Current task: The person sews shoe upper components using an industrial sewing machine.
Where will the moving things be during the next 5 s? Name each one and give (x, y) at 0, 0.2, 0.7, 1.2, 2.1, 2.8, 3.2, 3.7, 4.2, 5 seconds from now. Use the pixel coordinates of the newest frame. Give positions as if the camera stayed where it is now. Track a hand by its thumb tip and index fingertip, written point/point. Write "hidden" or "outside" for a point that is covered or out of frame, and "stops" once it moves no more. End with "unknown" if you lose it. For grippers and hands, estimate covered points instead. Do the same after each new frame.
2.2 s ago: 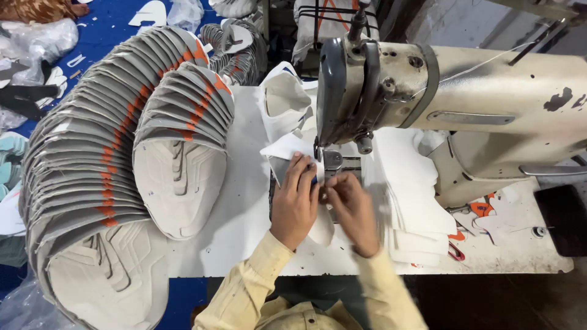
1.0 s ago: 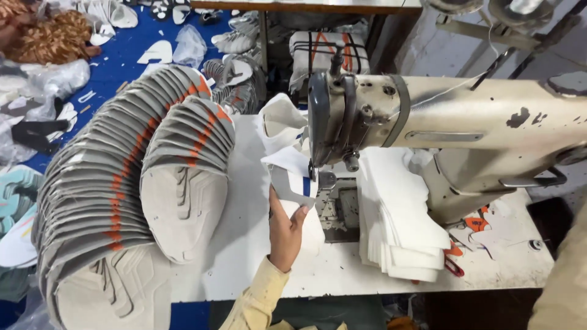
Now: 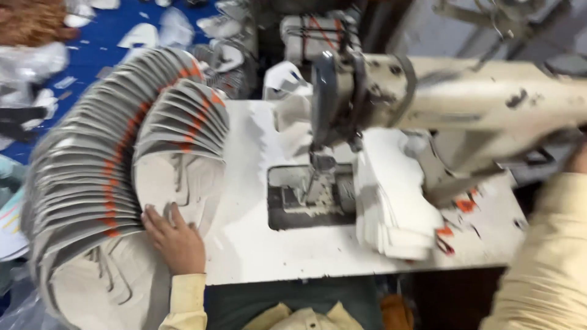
white and grey shoe upper with blue stripes: (179, 191) (185, 197) (275, 228) (267, 224) (265, 228) (272, 217) (269, 218) (274, 209) (287, 159) (291, 156)
white fabric lining piece: (399, 188) (399, 188) (399, 188) (397, 177) (288, 286) (285, 269) (283, 271) (282, 260) (290, 213) (290, 216)
left hand: (194, 223)/(171, 206) (182, 238)/(158, 221) (315, 274)/(314, 258) (410, 210)/(413, 203) (285, 281)/(279, 277) (273, 258)/(269, 252) (275, 256)/(266, 250) (280, 247)/(263, 227) (293, 188)/(287, 159) (293, 191)/(291, 181)
right hand: outside/(585, 115) outside (414, 234)/(414, 215) (433, 219)/(425, 207) (298, 219)/(281, 198) (289, 259)/(284, 240) (286, 252)/(280, 245) (296, 238)/(287, 240) (308, 179)/(321, 161) (566, 142)/(552, 138)

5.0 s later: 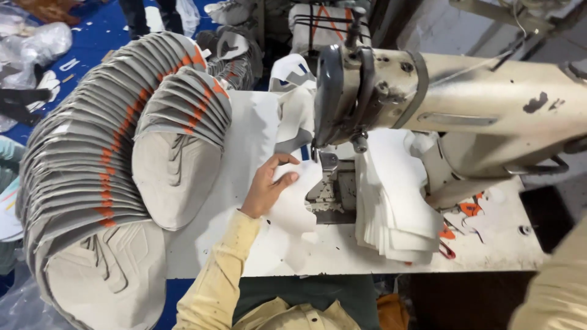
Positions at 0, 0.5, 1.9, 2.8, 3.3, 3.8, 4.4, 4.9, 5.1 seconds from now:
white and grey shoe upper with blue stripes: (296, 139) (296, 139) (287, 171) (296, 179) (300, 188) (304, 187) (299, 175) (293, 159) (290, 163)
white fabric lining piece: (293, 202) (288, 201) (307, 192) (309, 184) (299, 180) (300, 179) (304, 174) (297, 145) (295, 143)
left hand: (297, 176)/(296, 165) (294, 170)/(293, 156) (306, 180)/(294, 168) (321, 227)/(326, 197) (305, 207)/(300, 203) (308, 205)/(306, 184) (303, 208)/(317, 188) (292, 159)/(303, 150) (289, 158)/(297, 144)
right hand: (586, 132)/(572, 127) (523, 178)/(555, 152) (331, 207)/(329, 200) (336, 218)/(337, 200) (331, 196)/(322, 210) (337, 195)/(319, 205) (323, 194)/(313, 199) (305, 167)/(282, 165) (304, 162)/(280, 162)

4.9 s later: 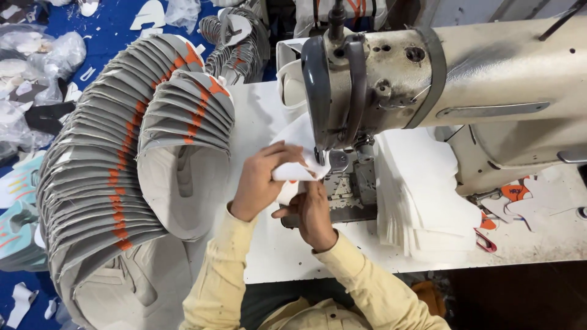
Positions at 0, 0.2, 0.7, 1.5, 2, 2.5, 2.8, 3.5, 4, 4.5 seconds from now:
white and grey shoe upper with blue stripes: (298, 165) (296, 170) (291, 176) (291, 175) (286, 186) (293, 177) (297, 177) (292, 177) (288, 159) (292, 179)
white fabric lining piece: (300, 151) (297, 150) (293, 166) (296, 163) (300, 178) (309, 164) (308, 163) (301, 157) (298, 138) (293, 159)
left hand: (293, 171)/(304, 161) (290, 169)/(298, 154) (296, 208)/(308, 194) (307, 197)/(315, 179) (329, 222)/(331, 211) (333, 200)/(335, 184) (322, 201)/(323, 180) (312, 194)/(314, 184) (311, 174)/(307, 169) (320, 198)/(316, 178)
right hand: (312, 173)/(288, 172) (311, 167)/(285, 168) (320, 186)/(307, 188) (311, 193)/(310, 180) (344, 208)/(342, 198) (343, 192)/(344, 180) (332, 198)/(335, 179) (311, 195)/(308, 193) (307, 176)/(301, 173) (328, 190)/(333, 183)

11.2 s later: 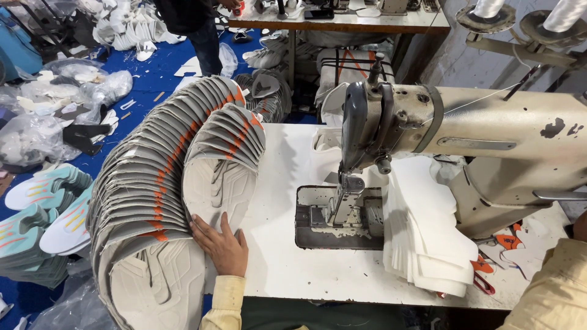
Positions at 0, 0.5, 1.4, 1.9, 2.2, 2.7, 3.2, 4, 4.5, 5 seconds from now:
white and grey shoe upper with blue stripes: (218, 192) (218, 192) (298, 221) (295, 226) (295, 226) (288, 232) (301, 223) (310, 214) (333, 167) (335, 161)
white fabric lining piece: (429, 215) (429, 215) (429, 215) (423, 204) (326, 307) (321, 302) (305, 281) (314, 274) (329, 224) (323, 225)
left hand: (240, 231)/(222, 214) (240, 230)/(223, 213) (296, 277)/(304, 264) (344, 276)/(343, 255) (291, 276)/(296, 275) (297, 267)/(298, 264) (296, 260)/(295, 259) (309, 245)/(296, 229) (331, 188)/(331, 173) (331, 191)/(332, 186)

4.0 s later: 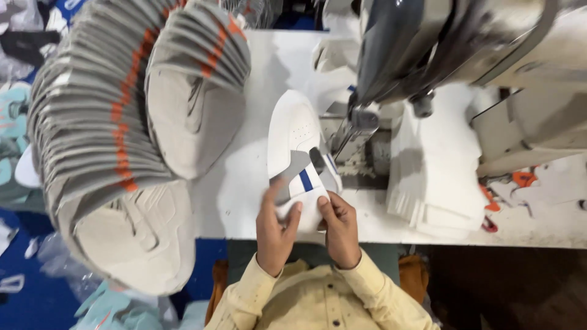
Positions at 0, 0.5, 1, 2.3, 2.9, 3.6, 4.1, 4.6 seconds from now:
white and grey shoe upper with blue stripes: (301, 158) (333, 95) (336, 87) (319, 87) (320, 124) (326, 134) (338, 158) (338, 149)
white fabric lining piece: (306, 218) (325, 166) (317, 166) (305, 164) (339, 174) (334, 140) (324, 148) (341, 136)
left hand: (298, 201)/(282, 182) (329, 129)/(330, 107) (329, 130)/(330, 123) (318, 121)/(318, 120) (329, 154)/(321, 140) (337, 171)/(339, 139) (314, 183)/(327, 168) (330, 188)/(336, 171)
right hand: (324, 196)/(312, 194) (352, 133)/(369, 109) unknown

